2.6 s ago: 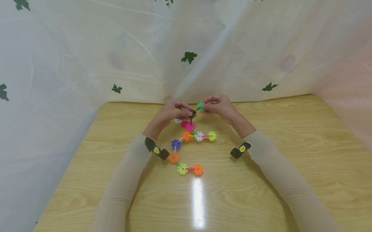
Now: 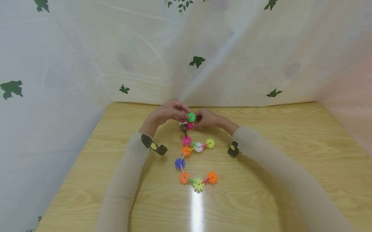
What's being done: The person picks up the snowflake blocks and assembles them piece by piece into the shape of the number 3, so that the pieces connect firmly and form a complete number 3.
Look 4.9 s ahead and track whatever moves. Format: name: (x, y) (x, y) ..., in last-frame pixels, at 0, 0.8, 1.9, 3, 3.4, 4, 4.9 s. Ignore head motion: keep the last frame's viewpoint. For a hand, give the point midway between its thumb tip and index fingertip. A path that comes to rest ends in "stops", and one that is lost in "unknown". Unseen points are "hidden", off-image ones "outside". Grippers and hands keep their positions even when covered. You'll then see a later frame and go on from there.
pink snowflake block: (191, 126) (196, 129) (203, 114) stops
right hand: (193, 127) (198, 126) (204, 113) stops

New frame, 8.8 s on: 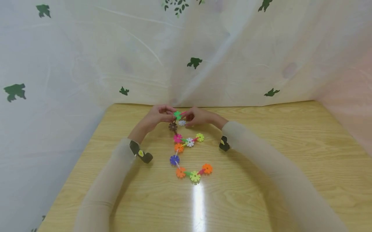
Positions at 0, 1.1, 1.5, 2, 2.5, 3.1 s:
multicolored snowflake block assembly: (179, 148) (186, 148) (195, 144) (198, 142) stops
pink snowflake block: (184, 113) (196, 114) (206, 111) stops
white snowflake block: (182, 123) (205, 122) (213, 116) (217, 111) stops
left hand: (176, 115) (188, 115) (198, 111) stops
right hand: (184, 123) (204, 121) (212, 115) (217, 110) stops

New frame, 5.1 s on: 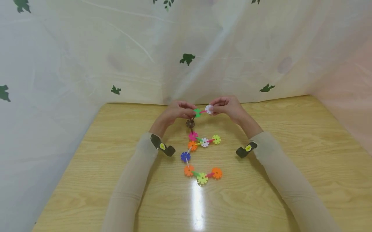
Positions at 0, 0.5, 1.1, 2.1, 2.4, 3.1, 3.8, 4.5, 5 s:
multicolored snowflake block assembly: (193, 146) (193, 146) (193, 147) (197, 143) (196, 144) (196, 144) (198, 138) (200, 137) (200, 136)
pink snowflake block: (203, 111) (204, 112) (204, 112) (203, 109) (205, 109) (206, 110) (213, 107) (217, 111) (226, 121)
white snowflake block: (209, 110) (209, 110) (210, 110) (209, 107) (210, 109) (212, 109) (219, 107) (223, 111) (232, 124)
left hand: (197, 111) (197, 111) (198, 110) (197, 108) (198, 108) (196, 106) (191, 131) (189, 142) (187, 135)
right hand: (211, 107) (211, 107) (211, 107) (211, 105) (211, 106) (212, 105) (219, 104) (225, 109) (232, 124)

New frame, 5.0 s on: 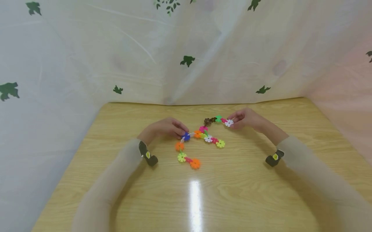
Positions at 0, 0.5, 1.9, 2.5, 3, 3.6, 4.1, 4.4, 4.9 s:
multicolored snowflake block assembly: (198, 134) (197, 132) (197, 132) (200, 120) (206, 120) (207, 121) stops
pink snowflake block: (224, 121) (230, 131) (231, 132) (228, 132) (226, 143) (226, 145) (226, 145) (226, 145) (223, 149)
white snowflake block: (229, 123) (233, 135) (234, 137) (228, 138) (223, 147) (223, 150) (223, 150) (224, 149) (219, 153)
left hand: (186, 134) (187, 127) (172, 146) (176, 128) (181, 118) (177, 120) (180, 126) (183, 126) (184, 123)
right hand: (230, 123) (234, 136) (228, 127) (229, 128) (231, 140) (234, 135) (227, 128) (226, 131) (227, 135)

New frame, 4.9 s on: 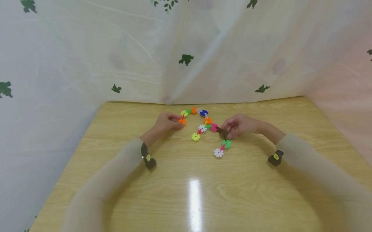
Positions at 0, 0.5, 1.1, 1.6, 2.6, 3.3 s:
multicolored snowflake block assembly: (208, 121) (210, 125) (210, 127) stops
pink snowflake block: (223, 148) (217, 155) (212, 156) (207, 153) (206, 155) (205, 156)
white snowflake block: (219, 153) (212, 159) (205, 159) (201, 155) (199, 156) (198, 157)
left hand: (183, 123) (184, 121) (184, 121) (187, 119) stops
right hand: (226, 134) (225, 141) (222, 145) (220, 145) stops

